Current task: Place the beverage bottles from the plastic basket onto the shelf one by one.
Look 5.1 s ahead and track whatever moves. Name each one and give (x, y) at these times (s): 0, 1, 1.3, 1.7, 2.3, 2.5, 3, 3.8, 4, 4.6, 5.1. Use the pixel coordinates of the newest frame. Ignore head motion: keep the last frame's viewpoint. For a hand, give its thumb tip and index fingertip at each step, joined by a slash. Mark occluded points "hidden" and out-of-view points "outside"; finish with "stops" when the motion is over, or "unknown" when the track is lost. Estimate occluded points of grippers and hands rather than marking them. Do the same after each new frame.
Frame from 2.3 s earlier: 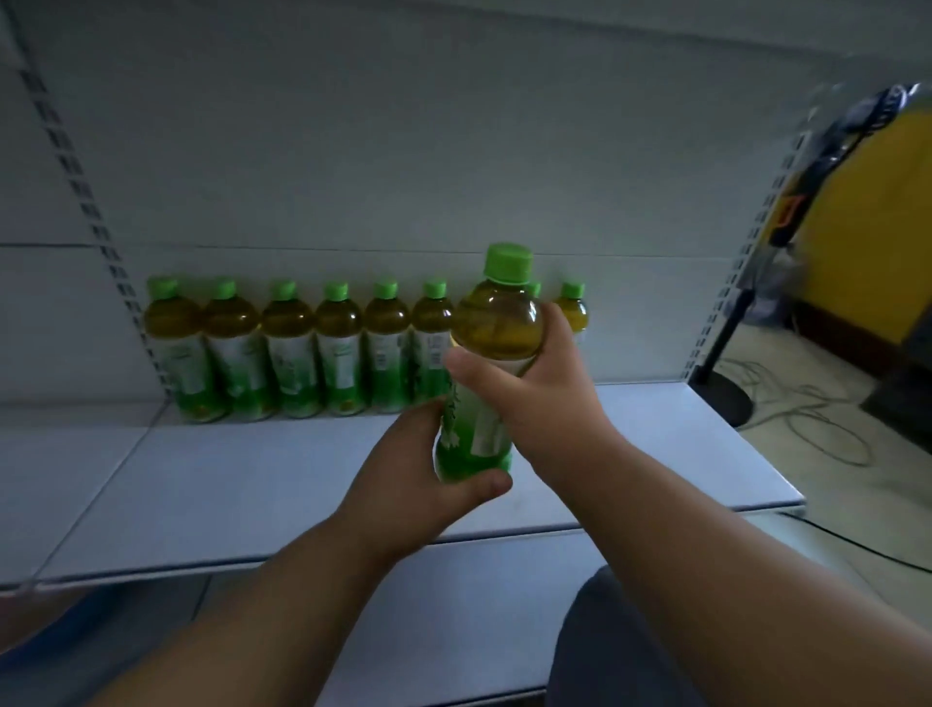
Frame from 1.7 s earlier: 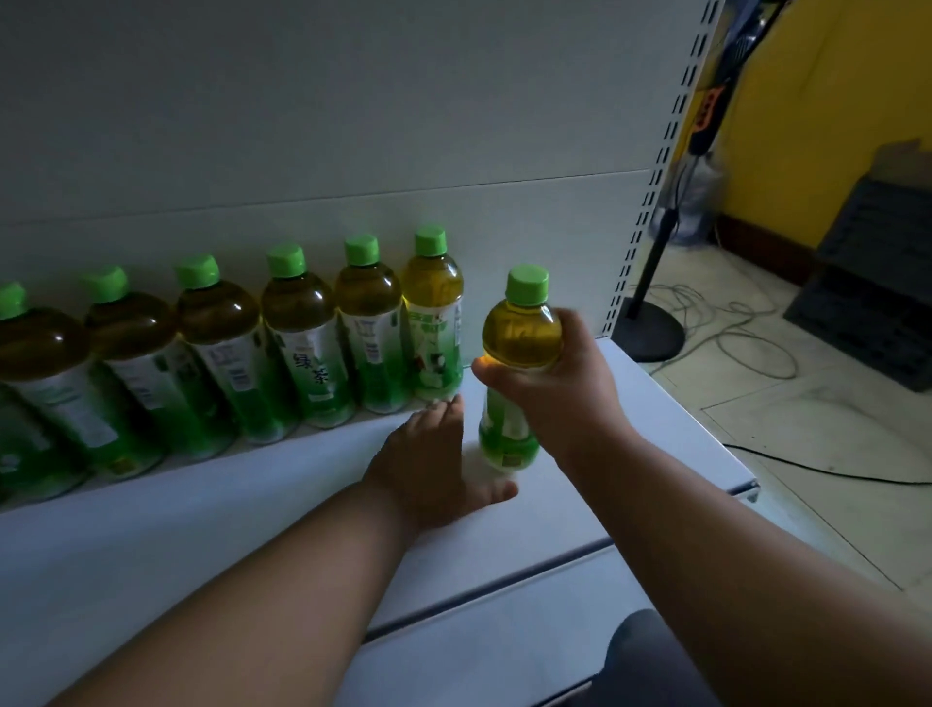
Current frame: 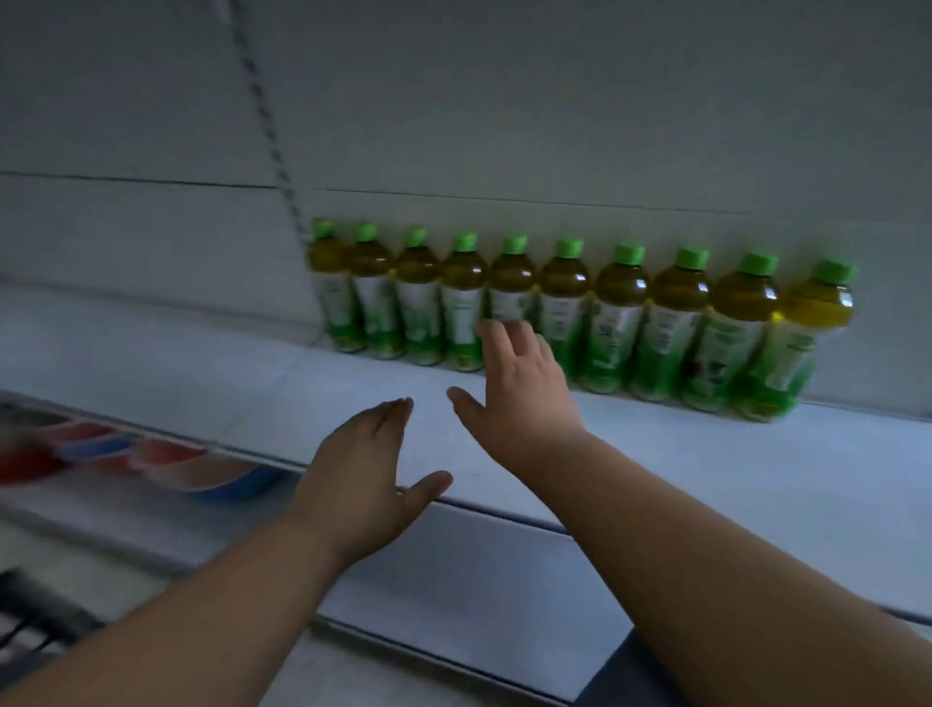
green tea bottle: hidden outside outside outside outside outside outside (123, 406) (243, 369) (521, 319) (811, 384)
left hand: (454, 472)/(407, 395) outside outside outside outside outside outside (234, 479)/(170, 408) (313, 454)/(269, 378) (541, 433)/(524, 363) (780, 504)/(729, 416)
right hand: (449, 384)/(476, 324) outside outside outside outside outside outside (103, 445)/(157, 376) (238, 398)/(268, 347) (485, 348)/(528, 307) (753, 383)/(814, 370)

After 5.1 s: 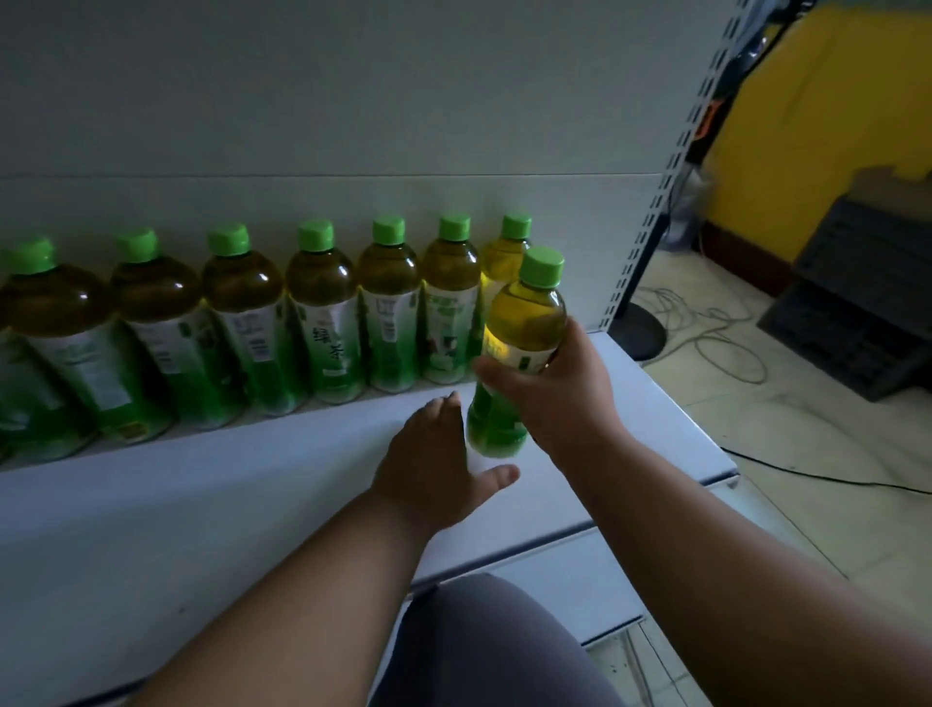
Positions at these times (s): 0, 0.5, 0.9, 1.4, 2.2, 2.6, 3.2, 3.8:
green tea bottle: (515, 353) (555, 358) (557, 302) (549, 283) (554, 290) stops
left hand: (523, 466)/(465, 389) (552, 439)/(490, 380) (549, 443)/(489, 377) (550, 443)/(490, 376) (116, 631)/outside unknown
right hand: (470, 364)/(515, 331) (519, 387)/(558, 357) (532, 325)/(565, 312) (525, 299)/(557, 288) (35, 582)/(82, 408) unknown

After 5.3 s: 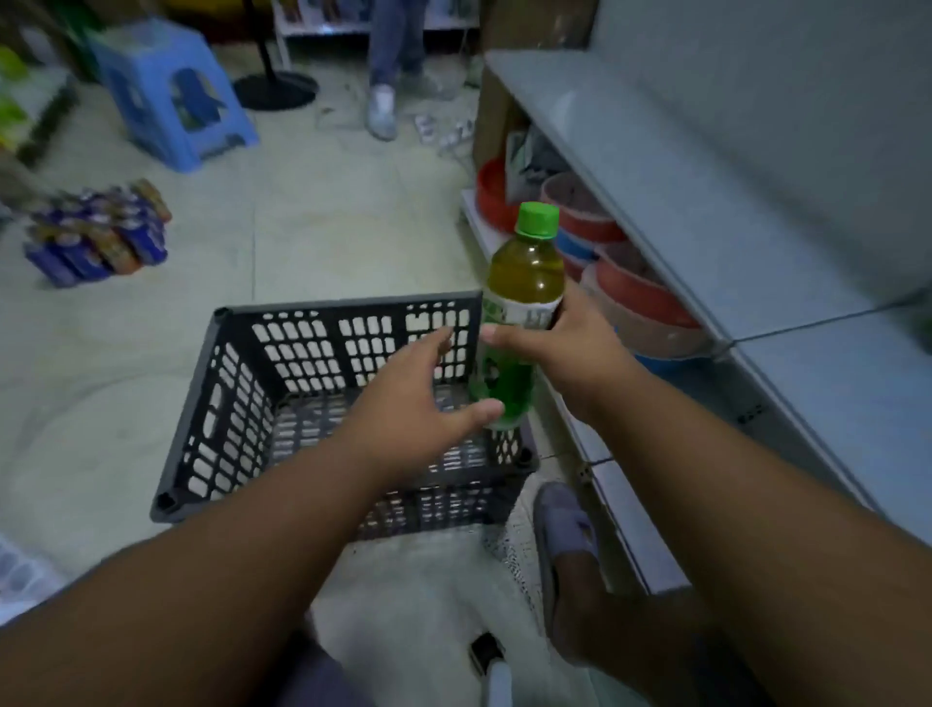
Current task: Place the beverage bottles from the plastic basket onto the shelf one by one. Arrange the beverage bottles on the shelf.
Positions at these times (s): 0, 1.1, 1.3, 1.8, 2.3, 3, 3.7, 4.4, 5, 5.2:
left hand: (504, 409)/(453, 321) outside unknown

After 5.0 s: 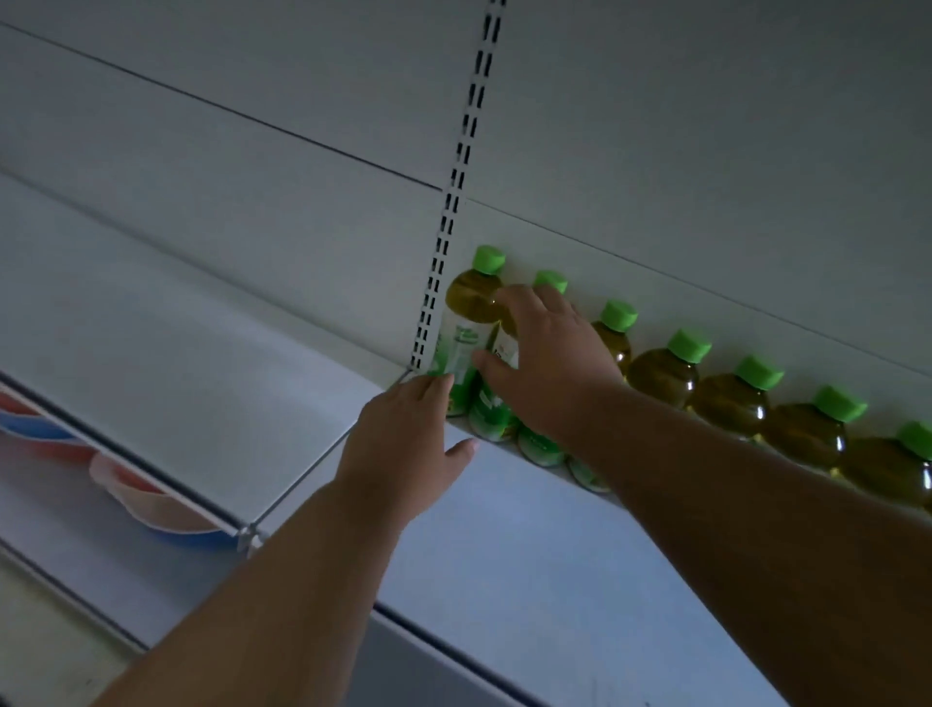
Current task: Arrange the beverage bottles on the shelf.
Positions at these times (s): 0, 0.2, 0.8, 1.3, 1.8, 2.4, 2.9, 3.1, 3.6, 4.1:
green tea bottle: (502, 376) (502, 376) (502, 376) (502, 376) (502, 376) (520, 357) stops
green tea bottle: (658, 382) (658, 382) (658, 382) (658, 382) (658, 382) (658, 382) (658, 382) (658, 382) (658, 382) (644, 410)
left hand: (481, 433)/(448, 366) (472, 410)/(438, 357) (460, 392)/(432, 363) (461, 392)/(433, 361) (456, 400)/(424, 365) (503, 419)/(480, 401) (512, 419)/(486, 403) (549, 433)/(532, 420) (554, 444)/(532, 429) (606, 480)/(594, 467)
right hand: (476, 350)/(497, 293) (481, 311)/(491, 269) (488, 263)/(478, 251) (469, 257)/(471, 244) (490, 261)/(500, 237) (529, 281)/(549, 278) (546, 270)/(566, 270) (591, 297)/(611, 301) (599, 312)/(604, 308) (676, 338)/(676, 327)

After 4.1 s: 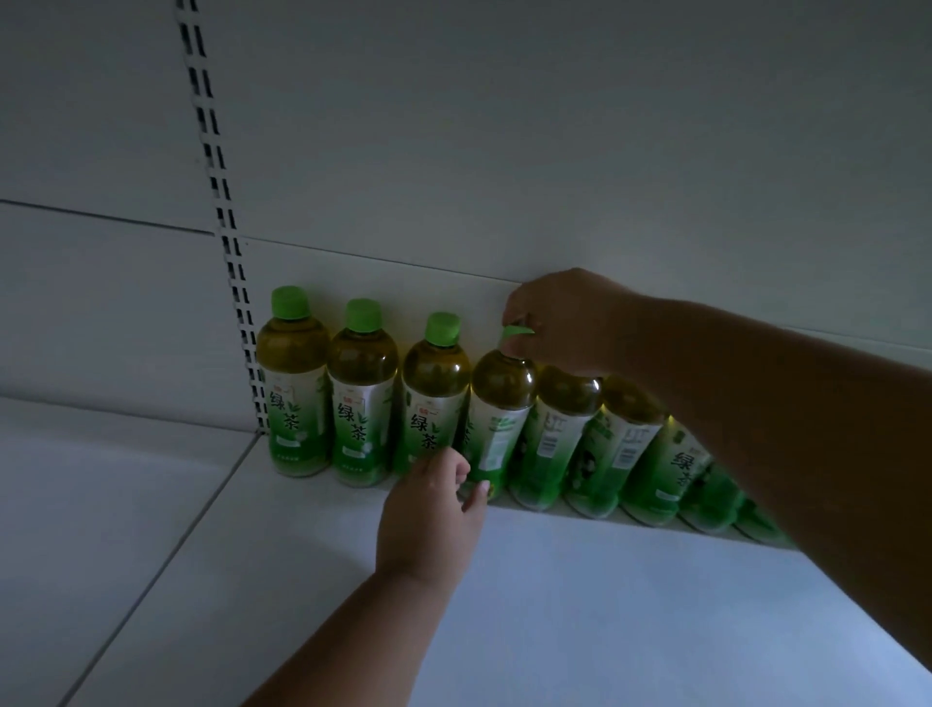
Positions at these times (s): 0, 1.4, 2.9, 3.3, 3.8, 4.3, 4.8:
green tea bottle: (612, 449) (612, 449) (612, 449) (612, 449) (609, 430) (616, 431) (617, 426)
left hand: (483, 491)/(466, 484) (491, 478)/(474, 493) (554, 472)/(518, 466) (556, 470)/(524, 466) (610, 529)/(602, 505) (628, 532)/(621, 505) (621, 531)/(616, 503)
right hand: (499, 338)/(502, 324) (509, 344)/(486, 316) (558, 343)/(587, 343) (572, 360)/(575, 337) (644, 361)/(633, 342) (623, 346)/(663, 353) (633, 365)/(645, 355)

